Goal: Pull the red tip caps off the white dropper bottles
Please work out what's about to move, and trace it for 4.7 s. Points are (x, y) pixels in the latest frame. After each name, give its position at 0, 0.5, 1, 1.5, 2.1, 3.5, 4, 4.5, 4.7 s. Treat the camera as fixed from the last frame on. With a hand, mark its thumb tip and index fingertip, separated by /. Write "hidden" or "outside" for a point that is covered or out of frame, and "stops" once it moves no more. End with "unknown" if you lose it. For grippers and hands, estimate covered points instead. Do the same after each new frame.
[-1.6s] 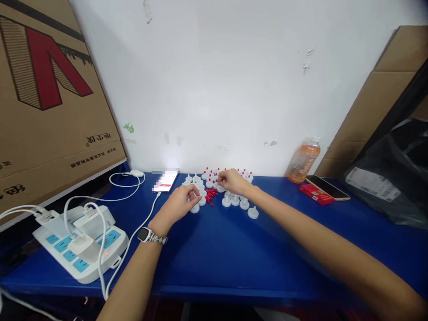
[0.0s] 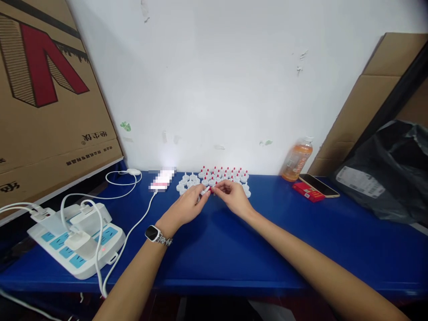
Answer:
white dropper nozzle: (205, 190) (209, 192) (212, 194) (213, 194) (214, 194) (216, 193) (219, 191) hidden hidden
white dropper nozzle: hidden hidden hidden hidden hidden (194, 205) (195, 206) (202, 195) (203, 197)
left hand: (210, 193)/(207, 198) (214, 195)/(215, 197) (217, 198)/(217, 199) (217, 198)/(215, 201) (218, 199)/(216, 202) (202, 196)/(197, 195) (200, 201)/(197, 203) (205, 185)/(204, 192) (208, 188)/(211, 194)

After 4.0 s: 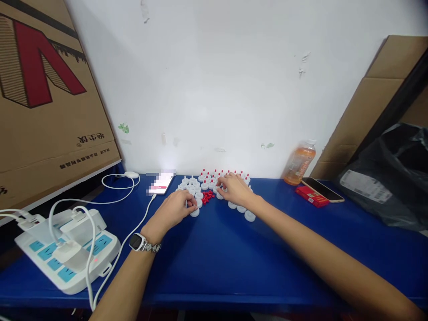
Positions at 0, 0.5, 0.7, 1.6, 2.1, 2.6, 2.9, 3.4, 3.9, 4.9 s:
white dropper nozzle: (195, 211) (202, 201) (204, 202) (210, 206) (212, 200) (219, 202) hidden hidden hidden hidden
white dropper nozzle: hidden hidden hidden hidden hidden (192, 200) (194, 202) (189, 200) (180, 204) (205, 208)
red tip cap: hidden hidden hidden hidden hidden hidden hidden (197, 211) (197, 211) (208, 196)
left hand: (200, 206)/(197, 208) (206, 190)/(205, 197) (209, 193)/(212, 199) (217, 213)/(216, 188) (217, 207)/(211, 184) (199, 200)/(197, 196) (201, 200)/(200, 201) (194, 191)/(194, 195) (181, 186)/(182, 195) (212, 212)/(213, 196)
right hand: (219, 189)/(219, 188) (215, 195)/(216, 194) (214, 194)/(216, 195) (212, 197)/(216, 200) (215, 193)/(217, 193) (219, 197)/(217, 197) (207, 204)/(208, 202) (204, 208)/(204, 205) (185, 221)/(187, 213) (207, 199)/(211, 201)

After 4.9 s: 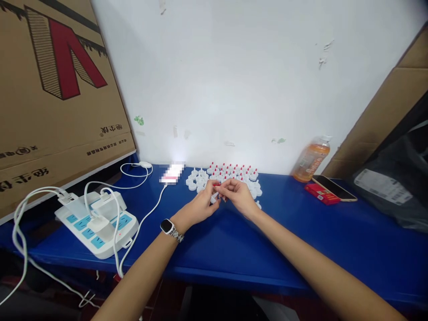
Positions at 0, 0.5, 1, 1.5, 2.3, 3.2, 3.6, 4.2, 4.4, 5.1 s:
white dropper nozzle: (214, 197) (218, 189) (226, 195) hidden hidden hidden hidden hidden hidden hidden
white dropper nozzle: hidden (212, 198) (210, 201) (206, 194) (208, 195) (200, 190) (205, 192) (206, 194) (208, 194) (214, 198)
red tip cap: hidden hidden hidden hidden (215, 186) (215, 203) stops
left hand: (221, 201)/(222, 186) (223, 200)/(219, 177) (212, 197)/(211, 198) (208, 189)/(207, 192) (218, 195)/(213, 200) (207, 193)/(205, 191) (211, 195)/(210, 193) (214, 197)/(212, 196) (216, 198)/(214, 195) (222, 203)/(222, 189)
right hand: (217, 188)/(220, 191) (223, 181)/(228, 187) (225, 191)/(226, 192) (212, 190)/(215, 189) (217, 182)/(218, 184) (219, 204)/(219, 203) (220, 202)/(221, 203) (222, 202)/(224, 204) (220, 196)/(224, 198) (217, 190)/(220, 194)

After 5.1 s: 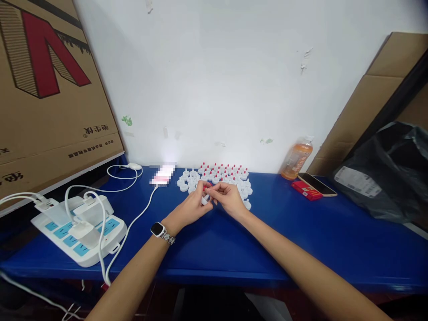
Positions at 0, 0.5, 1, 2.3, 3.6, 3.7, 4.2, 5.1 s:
white dropper nozzle: (205, 199) (214, 179) (215, 200) stops
white dropper nozzle: hidden hidden (189, 190) (199, 189) (194, 172) (194, 173) hidden hidden
red tip cap: (207, 190) (218, 172) hidden hidden (216, 195) stops
left hand: (212, 203)/(212, 189) (206, 194)/(203, 183) (190, 189)/(192, 188) (206, 191)/(205, 189) (189, 189)/(190, 185) (190, 190)/(191, 190) (194, 189)/(194, 192) (195, 189)/(194, 195)
right hand: (207, 190)/(210, 194) (216, 176)/(220, 182) (205, 189)/(207, 186) (207, 180)/(206, 180) (194, 165)/(193, 164) (194, 166)/(193, 166) (201, 185)/(203, 185) (201, 184)/(202, 184)

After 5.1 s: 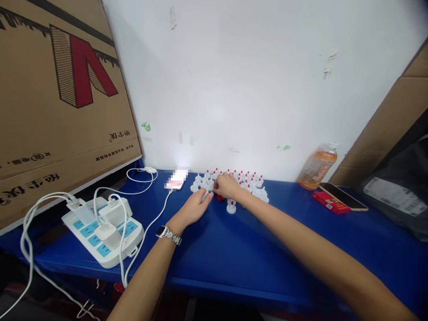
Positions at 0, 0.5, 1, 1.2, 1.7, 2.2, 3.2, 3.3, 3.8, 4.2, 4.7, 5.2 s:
white dropper nozzle: (205, 195) (206, 196) (213, 202) (215, 201) (210, 187) (209, 174) hidden hidden hidden hidden hidden hidden
white dropper nozzle: hidden hidden hidden hidden hidden hidden (196, 192) (197, 192) (204, 196) (211, 199) (211, 200) (218, 199)
left hand: (211, 195)/(209, 200) (209, 200)/(210, 198) (218, 207)/(220, 198) (224, 205)/(222, 193) (218, 196)/(208, 175) (202, 188)/(201, 190) (200, 194)/(198, 188) (200, 194)/(199, 189) (211, 192)/(210, 182) (218, 202)/(214, 205) (218, 203)/(215, 206) (225, 201)/(222, 203)
right hand: (215, 189)/(216, 190) (217, 186)/(216, 187) (218, 195)/(217, 197) (218, 194)/(222, 196) (214, 179)/(216, 180) (212, 166)/(209, 167) (210, 178)/(210, 178) (210, 183)/(210, 183) (212, 183)/(211, 183) (219, 197)/(220, 197) (221, 198)/(221, 198) (225, 188)/(225, 188)

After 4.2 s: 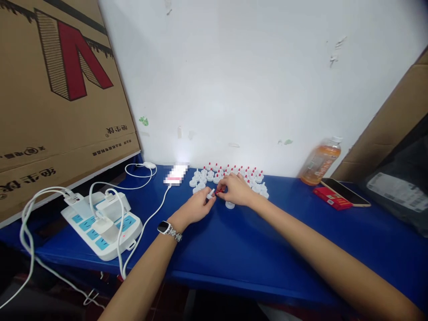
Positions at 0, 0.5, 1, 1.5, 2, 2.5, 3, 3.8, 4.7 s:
white dropper nozzle: (210, 194) (210, 195) (217, 195) (218, 193) (211, 177) (203, 167) hidden hidden hidden
left hand: (216, 197)/(213, 201) (217, 198)/(213, 201) (224, 197)/(221, 199) (221, 197)/(224, 193) (214, 189)/(207, 171) (198, 190)/(197, 187) (206, 192)/(206, 192) (212, 188)/(214, 194) (221, 197)/(220, 188)
right hand: (219, 193)/(220, 192) (220, 193)/(220, 194) (224, 183)/(224, 184) (221, 187)/(221, 190) (215, 172)/(217, 171) (205, 163)/(203, 162) (216, 177)/(217, 178) (222, 190)/(221, 192) (217, 184)/(219, 186)

